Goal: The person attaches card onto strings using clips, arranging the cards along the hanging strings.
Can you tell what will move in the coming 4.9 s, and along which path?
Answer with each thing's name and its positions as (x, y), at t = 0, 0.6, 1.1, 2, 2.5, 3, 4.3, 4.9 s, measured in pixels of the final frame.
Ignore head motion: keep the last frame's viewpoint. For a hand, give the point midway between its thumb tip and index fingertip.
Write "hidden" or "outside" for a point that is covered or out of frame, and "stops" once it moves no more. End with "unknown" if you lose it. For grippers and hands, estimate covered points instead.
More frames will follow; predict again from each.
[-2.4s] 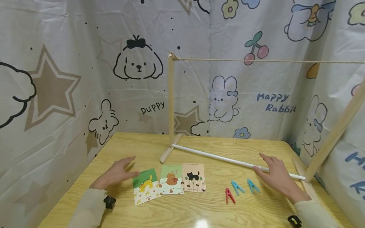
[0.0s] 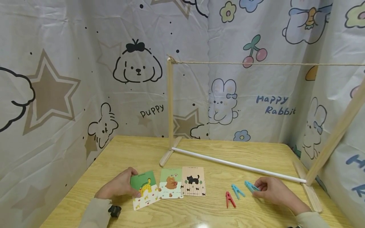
green leopard card: (146, 190) (142, 185) (144, 178) (146, 166) (151, 156) (157, 145) (169, 115) (179, 107)
blue clothespin: (252, 187) (250, 182) (249, 176) (246, 162) (242, 151) (239, 140) (232, 104) (227, 90)
left hand: (141, 183) (138, 175) (140, 169) (141, 161) (148, 151) (153, 140) (163, 111) (172, 102)
right hand: (251, 189) (250, 183) (249, 177) (246, 163) (242, 153) (240, 140) (234, 102) (230, 87)

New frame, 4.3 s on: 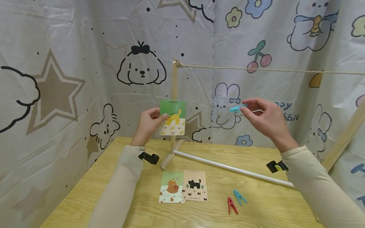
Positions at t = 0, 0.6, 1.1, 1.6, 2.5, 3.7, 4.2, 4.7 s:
green leopard card: (172, 118) (182, 110) (190, 104) (193, 101) (197, 97) (196, 93) (198, 91) (199, 90)
blue clothespin: (237, 108) (232, 94) (229, 80) (226, 71) (210, 62) (201, 66) (200, 68) (200, 69)
left hand: (167, 113) (176, 105) (183, 99) (187, 96) (189, 91) (190, 88) stops
right hand: (239, 107) (235, 92) (232, 76) (230, 66) (216, 56) (203, 61) (201, 61) (200, 62)

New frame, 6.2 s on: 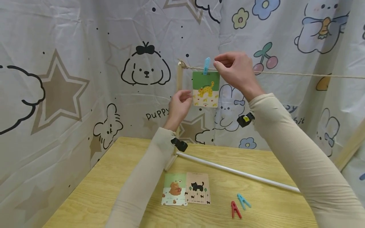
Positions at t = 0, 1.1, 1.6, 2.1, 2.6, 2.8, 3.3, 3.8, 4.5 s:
left hand: (190, 95) (187, 125) (190, 141) (192, 152) (193, 163) (193, 165) (194, 170) (195, 174) (194, 178)
right hand: (213, 63) (229, 129) (233, 153) (234, 169) (238, 181) (239, 185) (239, 192) (240, 196) (240, 200)

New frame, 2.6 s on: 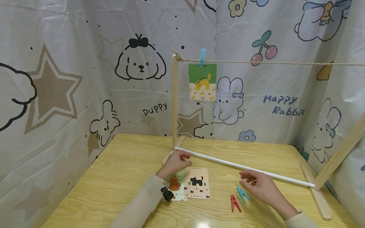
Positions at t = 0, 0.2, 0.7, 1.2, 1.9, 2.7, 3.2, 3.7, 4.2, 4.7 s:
left hand: (191, 158) (191, 161) (192, 165) (193, 169) (193, 173) (193, 174) (192, 174) (192, 171) (193, 167) (193, 163)
right hand: (237, 176) (238, 179) (238, 187) (239, 190) (239, 195) stops

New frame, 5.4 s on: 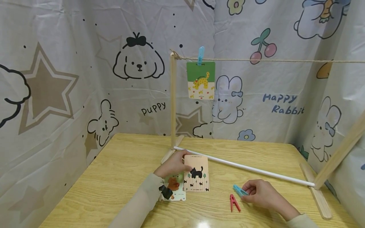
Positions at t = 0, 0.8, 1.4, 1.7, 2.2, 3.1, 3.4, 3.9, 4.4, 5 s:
peach black cat card: (196, 173) (197, 168) (198, 165) (197, 163) (197, 159) (196, 156) (197, 155) (198, 155) (200, 149) (207, 141)
blue clothespin: (240, 191) (241, 191) (241, 189) (241, 187) (241, 184) (243, 173) (245, 169) (248, 166) (251, 160) (257, 150)
left hand: (192, 161) (193, 158) (193, 157) (193, 155) (192, 153) (192, 148) (193, 148) (194, 147) (196, 142) (202, 134)
right hand: (240, 194) (240, 194) (240, 191) (240, 190) (240, 186) (241, 175) (243, 170) (247, 166) (249, 160) (256, 151)

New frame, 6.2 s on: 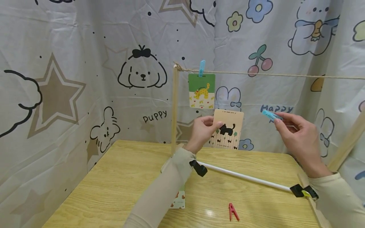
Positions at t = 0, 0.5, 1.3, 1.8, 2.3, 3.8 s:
peach black cat card: (226, 129) (231, 126) (241, 116) (244, 110) (243, 107) (240, 101)
blue clothespin: (271, 116) (269, 97) (270, 68) (264, 61) (257, 64) (248, 72)
left hand: (220, 122) (224, 119) (234, 109) (236, 103) (236, 101) (233, 94)
right hand: (272, 118) (273, 99) (274, 64) (268, 55) (260, 58) (247, 66)

